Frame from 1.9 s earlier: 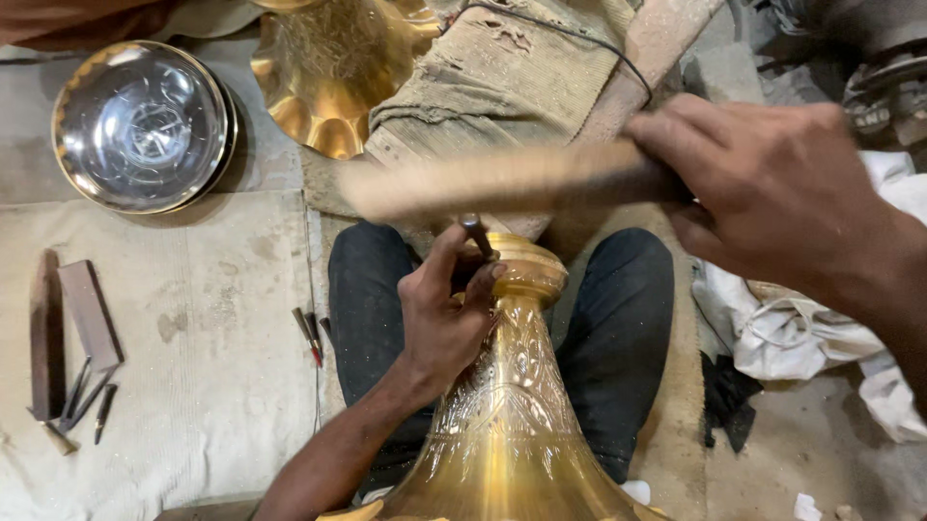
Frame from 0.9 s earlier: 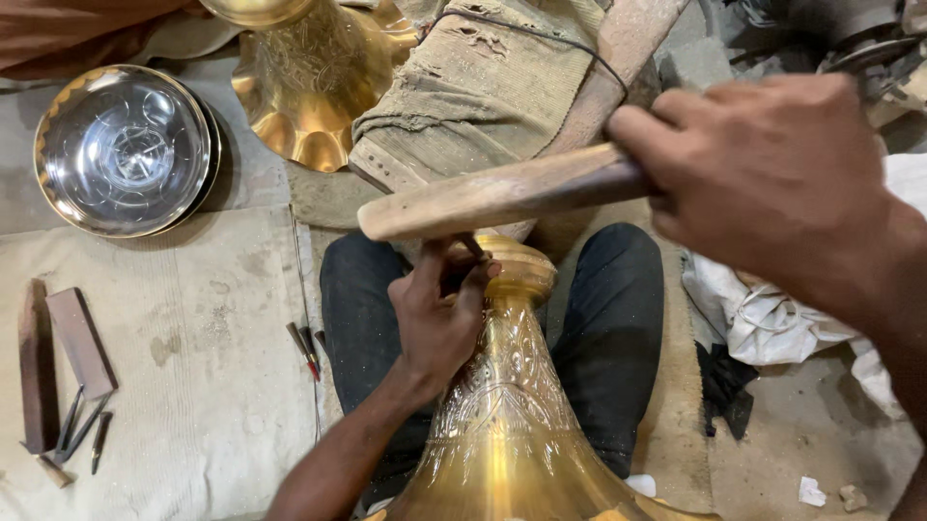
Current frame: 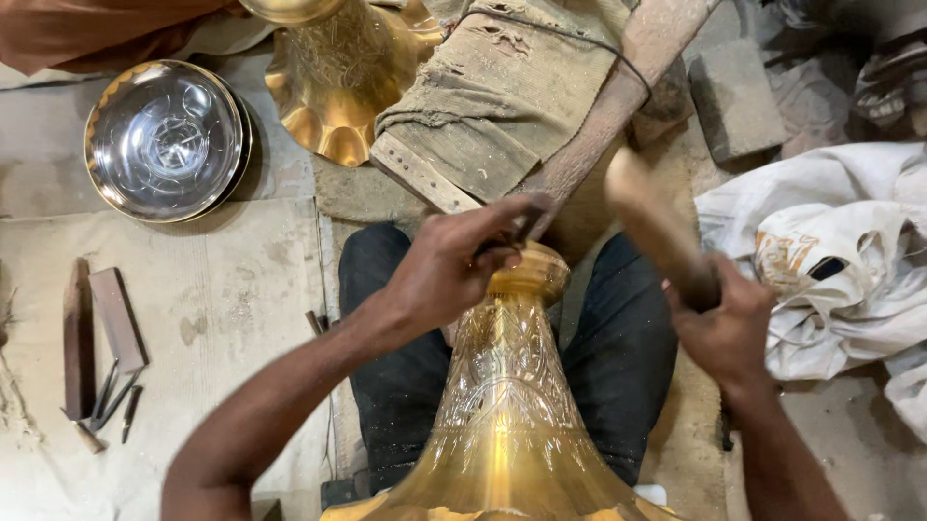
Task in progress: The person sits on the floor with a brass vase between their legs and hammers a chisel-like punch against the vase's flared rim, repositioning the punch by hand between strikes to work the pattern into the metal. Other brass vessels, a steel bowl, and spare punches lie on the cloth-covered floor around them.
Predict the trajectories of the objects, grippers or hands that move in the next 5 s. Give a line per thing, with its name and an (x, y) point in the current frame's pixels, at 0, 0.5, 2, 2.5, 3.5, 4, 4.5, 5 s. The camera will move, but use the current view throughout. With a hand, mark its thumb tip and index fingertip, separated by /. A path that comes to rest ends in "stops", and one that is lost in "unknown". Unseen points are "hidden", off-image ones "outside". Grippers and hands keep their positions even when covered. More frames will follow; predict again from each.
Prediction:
wooden mallet stick: (666, 236) (612, 209) (718, 235) (703, 123) (516, 207) (785, 183) (623, 228) (594, 199)
metal engraving punch: (527, 227) (525, 241) (564, 241) (521, 223) (471, 258) (559, 247) (538, 254) (517, 244)
left hand: (511, 252)/(548, 214) (496, 257)/(537, 212) (521, 249)/(577, 223) (490, 240)/(527, 204) (486, 260)/(470, 242) (519, 268)/(561, 235) (504, 256)/(554, 228) (496, 255)/(528, 216)
right hand: (667, 282)/(686, 263) (681, 225)/(691, 213) (670, 267)/(699, 269) (663, 233)/(676, 217) (637, 198)/(647, 158) (673, 224)/(718, 199) (667, 231)/(690, 230) (663, 196)/(679, 175)

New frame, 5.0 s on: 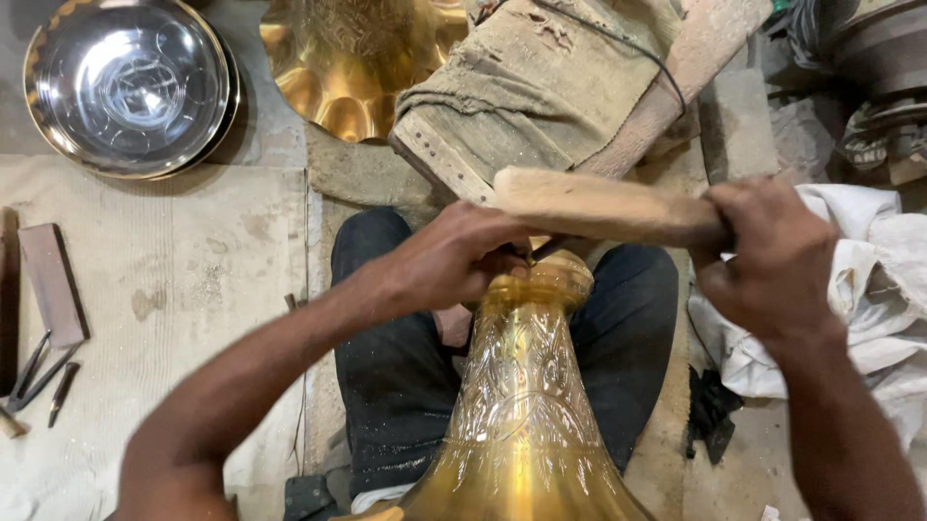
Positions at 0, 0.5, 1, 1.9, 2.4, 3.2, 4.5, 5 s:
wooden mallet stick: (620, 210) (492, 175) (459, 206) (690, 265) (721, 161) (725, 302) (824, 148) (622, 81)
metal engraving punch: (546, 249) (477, 239) (481, 260) (570, 264) (510, 231) (549, 273) (538, 239) (496, 222)
left hand: (520, 257)/(565, 222) (500, 263)/(486, 230) (501, 265)/(477, 249) (519, 275)/(573, 251) (507, 263)/(515, 210) (523, 301)/(569, 265) (507, 263)/(546, 220) (497, 255)/(512, 210)
right hand: (691, 216)/(712, 198) (630, 187)/(628, 140) (608, 195)/(603, 142) (704, 289)/(720, 267) (695, 227)/(729, 195) (691, 291)/(717, 285) (691, 235)/(722, 224) (652, 180)/(669, 133)

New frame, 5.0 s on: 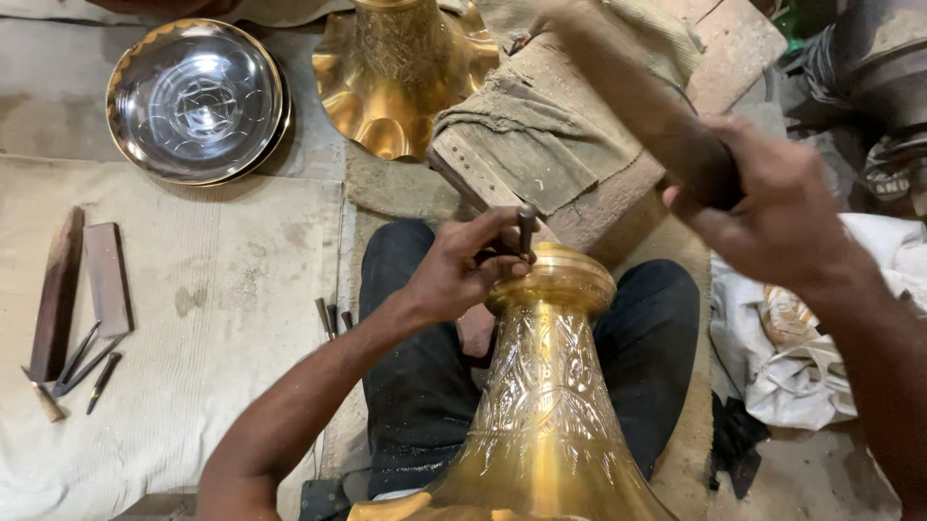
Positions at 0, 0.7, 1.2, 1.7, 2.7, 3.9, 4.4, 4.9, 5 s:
wooden mallet stick: (647, 104) (641, 143) (650, 211) (606, 126) (541, 192) (817, 392) (711, 392) (658, 404) (656, 389)
metal engraving punch: (526, 232) (550, 239) (554, 247) (509, 226) (483, 252) (378, 394) (355, 383) (341, 380) (350, 383)
engraved brass vase with flared rim: (543, 410) (543, 410) (543, 410) (543, 410) (543, 410) (554, 412) (552, 416) (526, 390) (523, 388)
left hand: (525, 263)/(542, 220) (530, 268)/(566, 222) (533, 268)/(564, 229) (518, 258)/(519, 224) (510, 269)/(490, 237) (377, 416)/(387, 378) (380, 407)/(362, 365) (366, 400)/(349, 365) (371, 407)/(359, 370)
right hand: (676, 195)/(692, 152) (676, 205)/(699, 157) (712, 209)/(723, 192) (673, 191)/(671, 154) (623, 204)/(602, 158) (843, 453)/(784, 407) (701, 423)/(665, 406) (642, 413)/(619, 406) (640, 414)/(620, 406)

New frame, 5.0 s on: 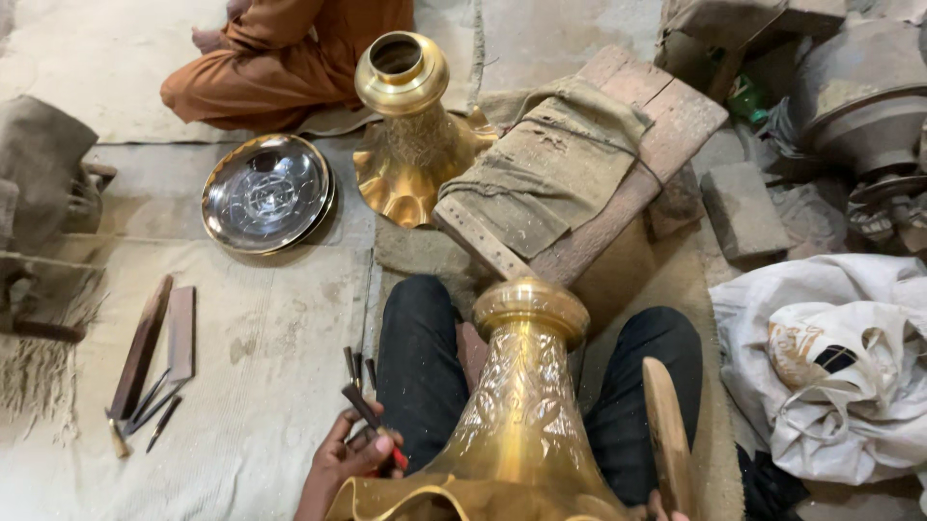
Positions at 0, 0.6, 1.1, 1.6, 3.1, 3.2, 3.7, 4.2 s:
wooden mallet stick: (666, 434) (682, 333) (689, 316) (687, 283) (720, 217) (632, 260) (580, 233) (528, 234)
metal engraving punch: (369, 418) (452, 289) (565, 262) (589, 287) (571, 276) (568, 275) (527, 267) (505, 282)
left hand: (386, 439)/(379, 409) (462, 329)/(458, 293) (547, 296)/(569, 247) (558, 299)/(604, 275) (529, 284)/(584, 255) (535, 287)/(580, 252) (523, 289)/(529, 244) (527, 298)/(505, 266)
right hand: (651, 459)/(633, 454) (648, 415)/(657, 377) (658, 386)/(685, 370) (684, 336)/(715, 309) (680, 296)/(701, 264) (688, 296)/(691, 266) (665, 260)/(655, 220) (634, 232)/(631, 198)

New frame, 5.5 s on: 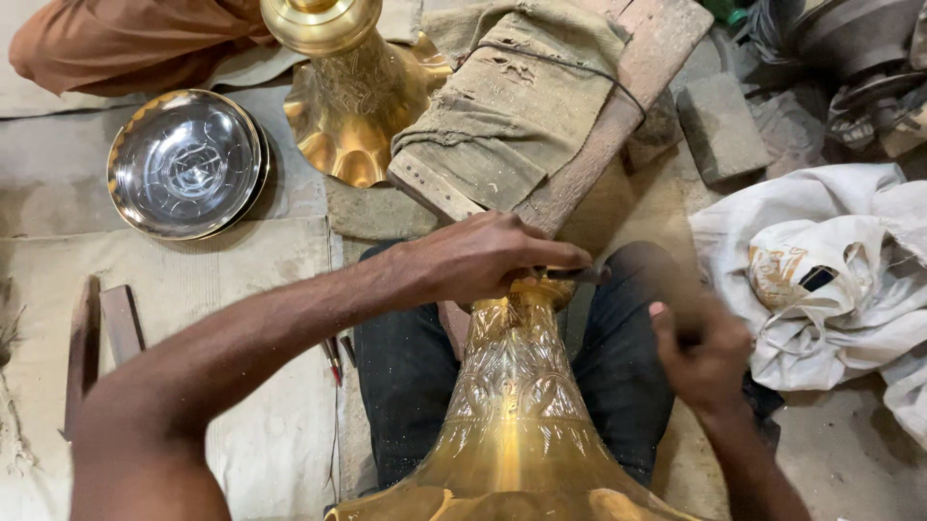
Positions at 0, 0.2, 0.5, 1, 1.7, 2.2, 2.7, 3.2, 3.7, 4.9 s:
wooden mallet stick: (678, 297) (694, 322) (647, 301) (704, 162) (634, 266) (655, 284) (681, 242) (653, 209) (594, 167) (533, 194)
metal engraving punch: (574, 274) (578, 293) (557, 281) (512, 224) (550, 264) (546, 267) (540, 225) (551, 230) (512, 215) (475, 240)
left hand: (556, 293)/(584, 268) (548, 287)/(595, 284) (528, 266)/(570, 282) (492, 248)/(516, 207) (526, 277)/(565, 247) (507, 285)/(565, 253) (520, 248)/(560, 215) (519, 246)/(561, 213) (490, 239)/(513, 195) (486, 249)/(476, 232)
right hand: (665, 309)/(679, 306) (660, 321)/(667, 323) (650, 315)/(675, 310) (655, 230)/(684, 193) (674, 288)/(694, 275) (696, 299)/(707, 298) (676, 293)/(715, 281) (679, 246)/(698, 220) (667, 179)/(670, 145) (629, 186)/(620, 143)

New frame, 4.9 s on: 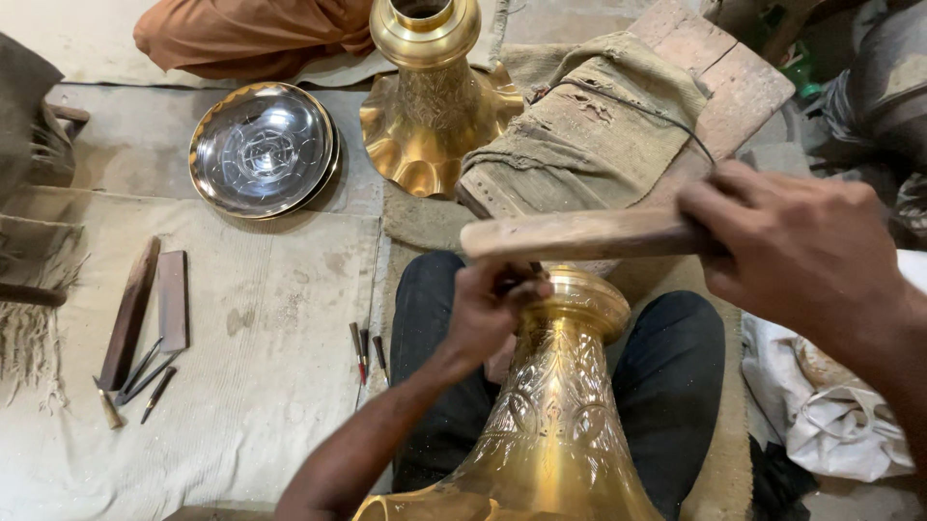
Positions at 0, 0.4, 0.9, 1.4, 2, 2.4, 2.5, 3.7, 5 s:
wooden mallet stick: (601, 234) (672, 215) (702, 230) (672, 266) (654, 252) (682, 228) (663, 236) (535, 222) (682, 288)
metal engraving punch: (536, 269) (552, 229) (603, 263) (595, 278) (586, 269) (583, 260) (583, 258) (514, 267) (581, 292)
left hand: (545, 279)/(538, 262) (552, 269)/(561, 213) (578, 282)/(618, 246) (565, 275)/(620, 261) (557, 280)/(599, 252) (549, 274)/(601, 249) (551, 278)/(592, 242) (538, 283)/(511, 254) (562, 296)/(600, 284)
right hand: (700, 243)/(697, 200) (684, 269)/(727, 251) (703, 293)/(736, 270) (726, 288)/(750, 273) (719, 291)/(741, 256) (724, 273)/(744, 251) (723, 268)/(738, 239) (647, 196)/(627, 161) (746, 323)/(753, 301)

